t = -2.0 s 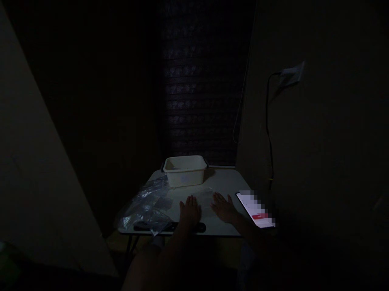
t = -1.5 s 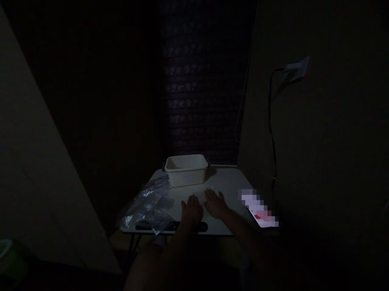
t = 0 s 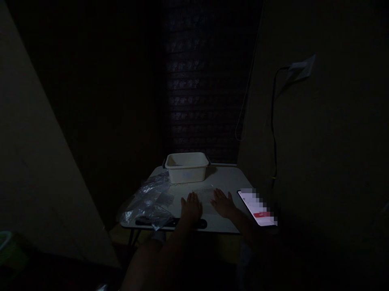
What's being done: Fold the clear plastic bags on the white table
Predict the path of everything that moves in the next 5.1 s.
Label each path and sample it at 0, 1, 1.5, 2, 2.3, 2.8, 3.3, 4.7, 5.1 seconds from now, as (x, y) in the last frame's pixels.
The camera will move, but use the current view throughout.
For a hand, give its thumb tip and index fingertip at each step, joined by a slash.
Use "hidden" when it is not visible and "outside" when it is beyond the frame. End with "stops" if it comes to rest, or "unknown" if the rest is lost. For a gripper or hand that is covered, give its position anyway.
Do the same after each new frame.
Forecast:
right hand: (211, 200)/(213, 192) (205, 197)/(207, 190) (207, 206)/(206, 197) (219, 206)/(216, 196) (210, 218)/(207, 213) (208, 206)/(207, 209) (216, 210)/(213, 195) (214, 205)/(215, 208) (215, 205)/(216, 208)

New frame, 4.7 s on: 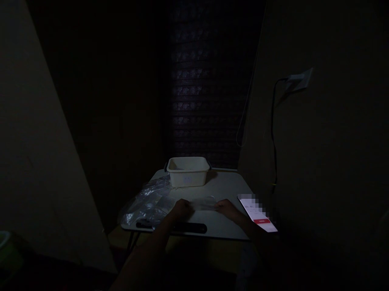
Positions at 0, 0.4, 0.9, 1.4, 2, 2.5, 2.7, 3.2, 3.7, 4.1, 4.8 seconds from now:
left hand: (194, 211)/(191, 216) (193, 209)/(191, 215) (189, 207)/(187, 212) (199, 212)/(200, 206) (205, 217)/(201, 205) (206, 218)/(203, 206) (206, 217)/(201, 205) (207, 217)/(200, 206) (206, 218)/(203, 206) (205, 217)/(200, 205) (205, 215)/(200, 207)

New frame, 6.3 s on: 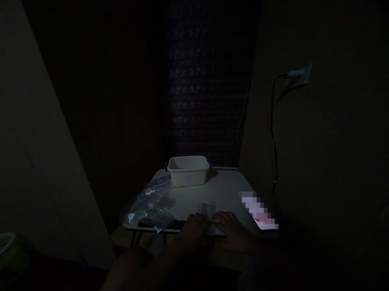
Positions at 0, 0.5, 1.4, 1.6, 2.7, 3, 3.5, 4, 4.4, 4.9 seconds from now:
left hand: (208, 242)/(208, 228) (206, 228)/(206, 217) (201, 212)/(196, 218) (202, 212)/(199, 210) (212, 222)/(209, 208) (212, 223)/(205, 207) unknown
right hand: (218, 246)/(210, 226) (217, 221)/(213, 223) (217, 214)/(213, 211) (216, 213)/(213, 209) (206, 217)/(204, 207) (211, 214)/(208, 205) (206, 217)/(204, 207) unknown

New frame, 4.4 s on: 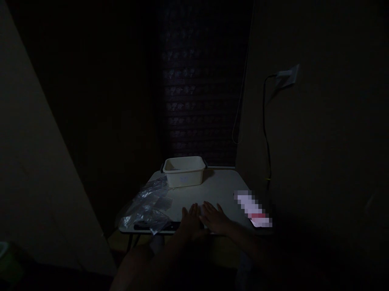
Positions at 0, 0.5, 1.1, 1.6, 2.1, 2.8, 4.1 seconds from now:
clear plastic bag: (201, 211) (204, 211) (202, 215) (199, 205) (203, 205) (212, 185) (194, 184)
white plastic basket: (184, 171) (184, 171) (184, 171) (184, 171) (184, 171) (183, 173) (187, 181)
left hand: (211, 231)/(203, 209) (201, 223)/(197, 212) (200, 223)/(196, 215) (195, 204)/(189, 196) (194, 199)/(195, 192) (174, 180)/(177, 178) (175, 201)/(178, 200)
right hand: (201, 218)/(201, 208) (214, 198)/(210, 197) (205, 207)/(206, 206) (205, 204)/(201, 197) (205, 203)/(205, 205) (216, 183)/(214, 184) (200, 184)/(196, 180)

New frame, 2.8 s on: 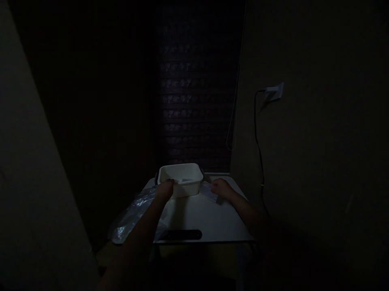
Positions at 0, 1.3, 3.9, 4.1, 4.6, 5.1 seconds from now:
clear plastic bag: (209, 191) (191, 190) hidden hidden hidden hidden
white plastic basket: (181, 179) (184, 187) (188, 179) stops
left hand: (171, 187)/(174, 184) (172, 208)/(175, 207) (186, 199)/(187, 192) (187, 200)/(187, 192) (181, 205)/(181, 200) (160, 208)/(161, 207)
right hand: (213, 189)/(211, 190) (197, 190)/(193, 187) (224, 195)/(218, 186) (222, 196)/(217, 188) (221, 199)/(214, 193) (198, 203)/(194, 200)

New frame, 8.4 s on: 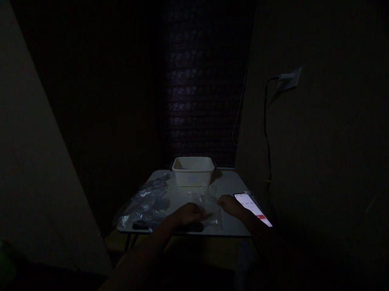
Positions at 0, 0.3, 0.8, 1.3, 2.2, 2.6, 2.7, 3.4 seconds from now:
left hand: (205, 217)/(198, 222) (206, 225)/(206, 213) (190, 211)/(185, 206) (206, 220)/(202, 207) unknown
right hand: (222, 205)/(217, 206) (208, 218)/(201, 211) (212, 215)/(212, 204) (211, 216)/(209, 206) (210, 208)/(209, 199) (211, 198)/(210, 192) (215, 197)/(212, 191) (208, 218)/(203, 207)

